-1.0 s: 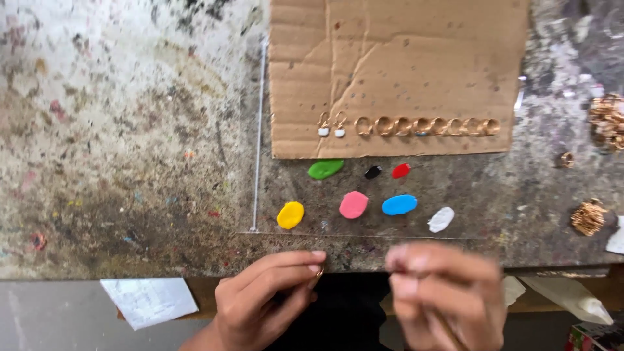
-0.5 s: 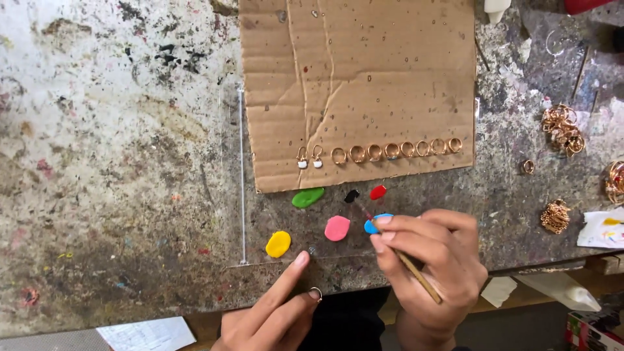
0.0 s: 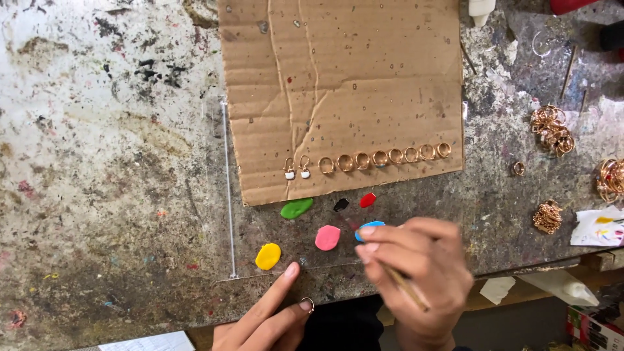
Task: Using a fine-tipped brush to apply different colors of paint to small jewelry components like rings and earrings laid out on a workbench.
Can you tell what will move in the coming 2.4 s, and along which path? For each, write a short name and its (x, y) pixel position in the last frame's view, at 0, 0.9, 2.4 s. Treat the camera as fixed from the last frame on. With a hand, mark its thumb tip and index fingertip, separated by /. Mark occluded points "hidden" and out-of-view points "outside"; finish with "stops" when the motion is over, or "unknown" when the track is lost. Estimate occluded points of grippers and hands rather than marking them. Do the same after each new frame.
wooden fine-tipped brush: (388, 267) (490, 319) (473, 314)
small gold ring: (306, 305) (287, 313) (311, 317)
left hand: (296, 304)/(306, 305) (279, 321)/(279, 274) (312, 321)/(313, 319)
right hand: (362, 247)/(376, 249) (472, 305)/(472, 298) (430, 282)/(433, 276)

